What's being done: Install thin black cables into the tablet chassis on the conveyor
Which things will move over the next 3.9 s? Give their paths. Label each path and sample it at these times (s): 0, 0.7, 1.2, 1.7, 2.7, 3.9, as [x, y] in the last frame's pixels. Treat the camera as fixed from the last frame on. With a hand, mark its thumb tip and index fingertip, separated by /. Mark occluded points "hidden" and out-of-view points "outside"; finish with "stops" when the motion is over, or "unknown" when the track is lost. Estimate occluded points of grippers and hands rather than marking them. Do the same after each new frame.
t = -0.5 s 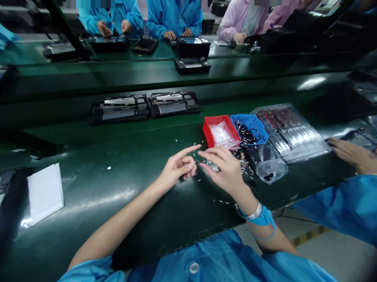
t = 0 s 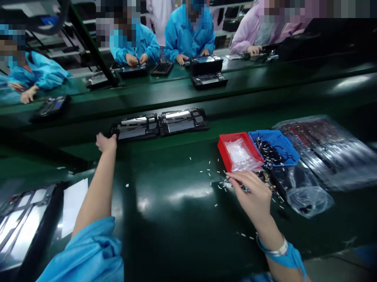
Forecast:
black tablet chassis with silver panels: [171, 128] [183, 120] [165, 192] [206, 214] stops
thin curved black cable: [224, 179] [223, 179] [228, 185] [187, 219] [184, 207] [186, 207]
right hand: [231, 176]/[224, 176] [230, 176]/[222, 176] [231, 181]/[229, 181] [185, 214]/[188, 209] [179, 201]/[186, 200] [195, 212]/[187, 204]

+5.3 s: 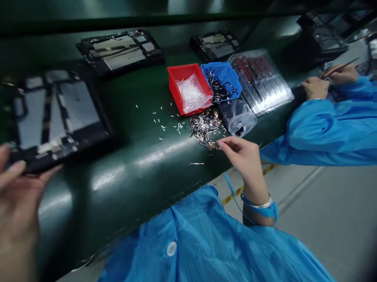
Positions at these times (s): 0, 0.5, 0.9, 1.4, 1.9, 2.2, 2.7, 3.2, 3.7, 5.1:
thin curved black cable: hidden hidden hidden hidden hidden hidden [199, 164] [193, 150] [169, 129] [180, 110]
right hand: [217, 143]/[213, 145] [236, 146]/[232, 147] [236, 146]/[232, 146] [220, 152]/[219, 155] [215, 157]/[211, 157] [217, 162]/[211, 157] [204, 162]/[205, 169] [195, 151]/[192, 154] [177, 122]/[171, 125] [185, 109]/[178, 106]

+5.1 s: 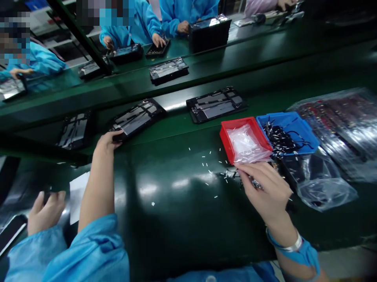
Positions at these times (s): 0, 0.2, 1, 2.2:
black tablet chassis with silver panels: hidden [142, 136] [187, 207] [187, 207]
thin curved black cable: [234, 171] [234, 173] [170, 206] [171, 200]
right hand: [239, 169]/[233, 169] [240, 170]/[237, 172] [167, 207]/[167, 198] [171, 194]/[172, 195]

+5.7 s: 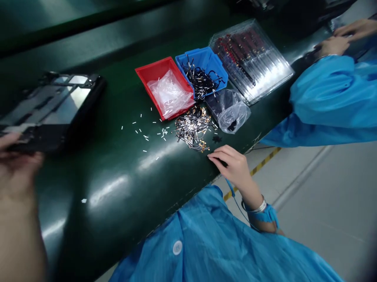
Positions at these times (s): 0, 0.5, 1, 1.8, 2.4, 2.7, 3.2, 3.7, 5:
black tablet chassis with silver panels: hidden [133, 179] [131, 168] stops
right hand: [212, 154]/[207, 157] [213, 158]/[211, 160] [208, 152]/[205, 156] [206, 155]/[205, 157] [205, 157]/[204, 159] [204, 167]/[202, 160] [208, 166]/[203, 162] [206, 161]/[202, 162] [223, 155]/[221, 158]

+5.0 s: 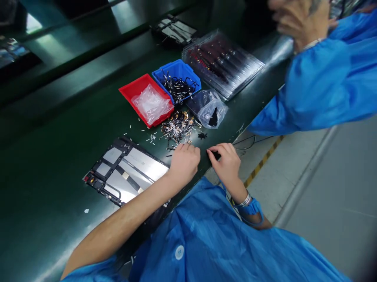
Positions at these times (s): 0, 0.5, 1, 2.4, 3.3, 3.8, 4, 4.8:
left hand: [196, 154]/[193, 155] [192, 186]/[193, 171] [196, 180]/[195, 160] stops
right hand: [208, 150]/[208, 153] [198, 157]/[198, 161] [197, 151]/[197, 155] [196, 161]/[196, 153] [202, 159]/[196, 154] [203, 159]/[196, 154] [202, 160]/[194, 154] [205, 155]/[199, 153]

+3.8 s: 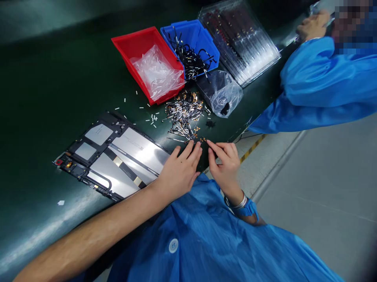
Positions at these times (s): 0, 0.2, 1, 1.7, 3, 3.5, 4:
left hand: [199, 171]/[201, 149] [199, 171]/[201, 149] [200, 170]/[202, 149] [199, 169]/[201, 159] [200, 173]/[201, 149] [200, 173]/[202, 156] [199, 173]/[202, 155]
right hand: [210, 149]/[203, 143] [209, 150]/[201, 142] [213, 145]/[206, 142] [221, 128]/[217, 128] [215, 138]/[213, 140] [206, 148]/[201, 147] [207, 155]/[200, 147]

